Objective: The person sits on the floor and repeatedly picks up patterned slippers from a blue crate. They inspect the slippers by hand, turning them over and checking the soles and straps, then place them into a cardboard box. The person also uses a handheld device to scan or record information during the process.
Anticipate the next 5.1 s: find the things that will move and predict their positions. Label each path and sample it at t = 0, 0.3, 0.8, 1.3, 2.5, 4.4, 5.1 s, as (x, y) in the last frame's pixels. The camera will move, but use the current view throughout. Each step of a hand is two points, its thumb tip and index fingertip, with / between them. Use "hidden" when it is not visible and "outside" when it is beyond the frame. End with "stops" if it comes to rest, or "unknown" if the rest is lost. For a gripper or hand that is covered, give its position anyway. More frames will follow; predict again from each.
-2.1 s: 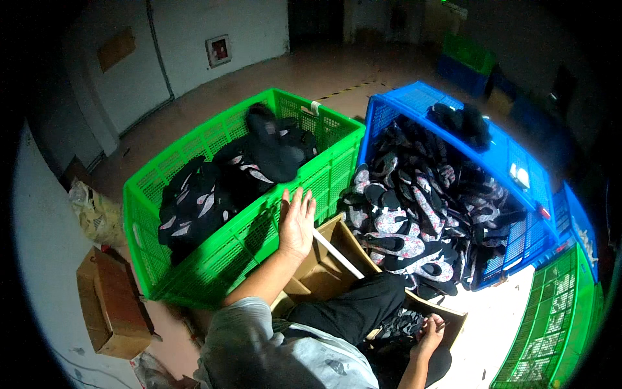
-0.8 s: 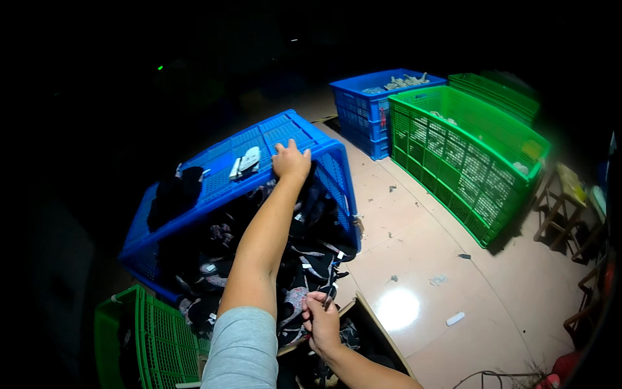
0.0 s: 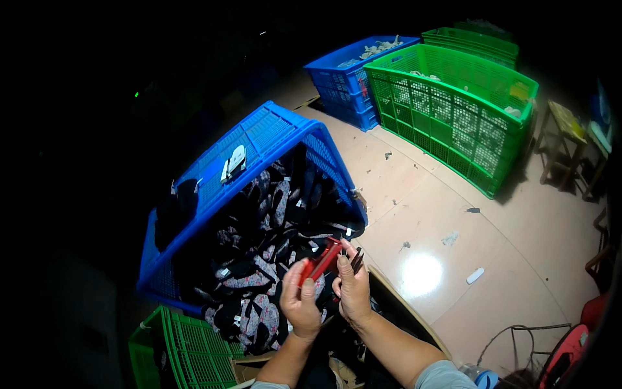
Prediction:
red flip phone: (322, 262) (327, 274) (303, 294) (295, 296) stops
thread snips: (357, 261) (353, 267) (320, 282) hidden hidden hidden hidden
left hand: (308, 278)/(304, 264) (322, 294)/(319, 277) (266, 286)/(273, 287) (255, 281)/(261, 276) (257, 280)/(262, 275) (261, 279)/(265, 274) (262, 279)/(265, 273)
right hand: (345, 255)/(341, 244) (338, 263)/(338, 251) (311, 280)/(305, 287) (309, 284)/(303, 292) stops

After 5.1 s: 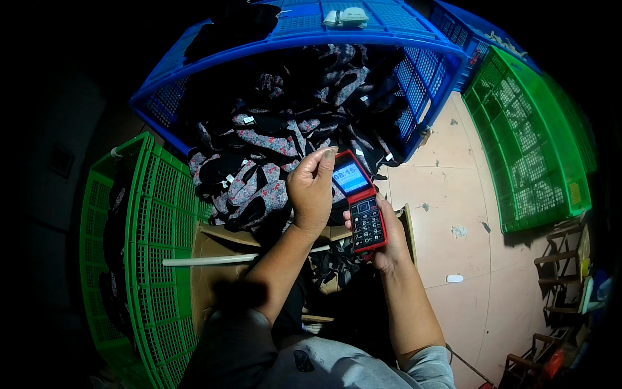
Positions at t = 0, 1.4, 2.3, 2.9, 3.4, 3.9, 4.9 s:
red flip phone: (361, 197) (408, 205) (410, 26) (420, 34) stops
left hand: (330, 154)/(333, 149) (395, 221)/(410, 208) (401, 28)/(409, 18) (405, 42)/(419, 25) (276, 134)/(285, 125) (264, 131)/(272, 119) (263, 173)/(274, 160)
right hand: (383, 194)/(359, 199) (425, 196)/(406, 193) (395, 195)/(386, 190) (395, 197)/(385, 190) (386, 201)/(381, 189) (379, 196)/(373, 187) (375, 202)/(368, 191)

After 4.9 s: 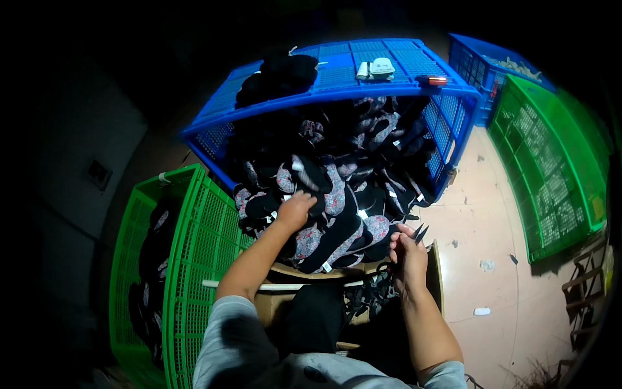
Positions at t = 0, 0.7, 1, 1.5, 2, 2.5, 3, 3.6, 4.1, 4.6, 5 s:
thread snips: (418, 235) (351, 312) (352, 330) (329, 340) (316, 349) (332, 343) stops
floral slipper with black sole: (310, 181) (319, 316) (319, 336) (297, 346) (286, 352) (284, 354) stops
left hand: (304, 211)/(315, 200) (288, 377)/(287, 374) outside/(288, 387) (306, 335)/(298, 321) (312, 334)/(310, 327) (323, 334)/(311, 332) (329, 332)/(319, 334) (334, 335)/(324, 337) stops
right hand: (403, 235)/(397, 227) (339, 311)/(337, 309) (336, 329)/(339, 328) (315, 345)/(314, 341) (300, 352)/(300, 349) (325, 351)/(318, 347) (330, 350)/(326, 347) (331, 346)/(332, 351) stops

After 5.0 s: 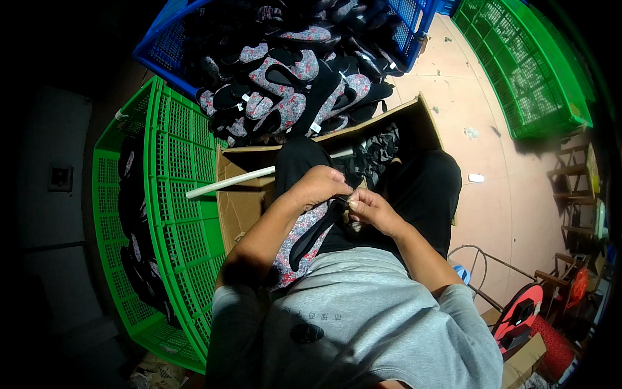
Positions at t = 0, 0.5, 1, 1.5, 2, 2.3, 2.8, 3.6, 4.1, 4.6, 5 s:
thread snips: (345, 200) (366, 188) (353, 203) (344, 206) (337, 206) (338, 205) (342, 203) (347, 200) (343, 205) (335, 210) (331, 213)
floral slipper with black sole: (302, 239) (306, 239) (303, 244) (312, 232) (312, 232) (311, 232) (311, 232) (314, 225) stops
left hand: (350, 190)/(344, 195) (345, 177)/(344, 177) (327, 216)/(345, 205) (323, 200)/(324, 195) (326, 201)/(327, 196) (326, 200)/(327, 195) (328, 201)/(328, 195) (326, 217)/(321, 201) (316, 218)/(311, 213) stops
right hand: (351, 202)/(353, 208) (366, 190)/(366, 199) (361, 202)/(356, 210) (351, 213)/(346, 210) (341, 214)/(340, 210) (341, 213)/(342, 208) (346, 205)/(346, 207) (347, 211)/(344, 189) (343, 215)/(337, 199) (340, 219)/(337, 206) (337, 220)/(335, 210)

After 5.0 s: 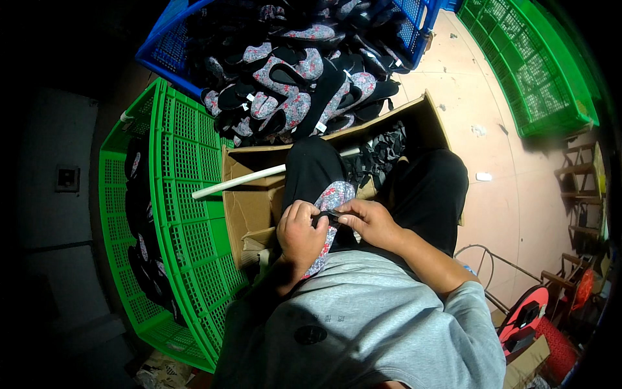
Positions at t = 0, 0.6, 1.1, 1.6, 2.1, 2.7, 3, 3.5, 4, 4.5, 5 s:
thread snips: (335, 214) (333, 213) (350, 192) (356, 192) (362, 175) (363, 205) (362, 206) (359, 195) (380, 199) (373, 199) (366, 199)
floral slipper with black sole: (322, 229) (322, 228) (323, 227) (323, 230) (330, 225) (330, 234) (330, 242) (309, 191) (311, 208) (316, 216) (316, 227)
left hand: (322, 217)/(315, 215) (323, 218)/(316, 215) (324, 218)/(317, 213) (337, 199)/(333, 178) (338, 188)/(341, 166) (330, 218)/(334, 209) (332, 215)/(346, 221) (269, 198)/(274, 163) (238, 197)/(231, 188) (358, 217)/(367, 202) (359, 209)/(355, 206)
right hand: (342, 221)/(340, 211) (338, 220)/(340, 213) (352, 198)/(350, 195) (345, 201)/(356, 183) (363, 185)/(362, 173) (364, 224)/(355, 215) (349, 222)/(344, 218) (352, 199)/(339, 200) (353, 215)/(359, 188) (352, 223)/(358, 186) (346, 225)/(354, 188)

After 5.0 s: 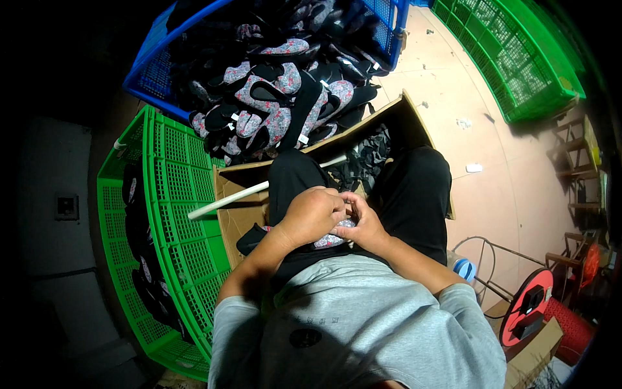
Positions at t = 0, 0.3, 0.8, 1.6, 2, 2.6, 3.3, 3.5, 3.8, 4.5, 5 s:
thread snips: (351, 204) (347, 204) (344, 217) (342, 218) (345, 215) (359, 201) (361, 193) (358, 199) (341, 211) (339, 211) (345, 210)
floral slipper with black sole: (303, 235) (309, 241) (309, 243) (309, 243) (309, 243) (302, 227) (317, 233) stops
left hand: (342, 215)/(339, 211) (333, 205)/(331, 204) (335, 204)/(332, 204) (337, 207)/(337, 206) (329, 195)/(330, 190) (321, 246)/(325, 215) (321, 229)/(315, 220) (322, 227)/(315, 221) (324, 227)/(315, 220) stops
right hand: (332, 231)/(337, 195) (346, 219)/(344, 197) (353, 219)/(341, 219) (348, 220)/(340, 223) (350, 220)/(343, 220) (349, 205)/(340, 209) (365, 195)/(359, 195) (358, 202)/(357, 197) (341, 220)/(345, 206) (339, 220)/(345, 207) (348, 218)/(347, 210)

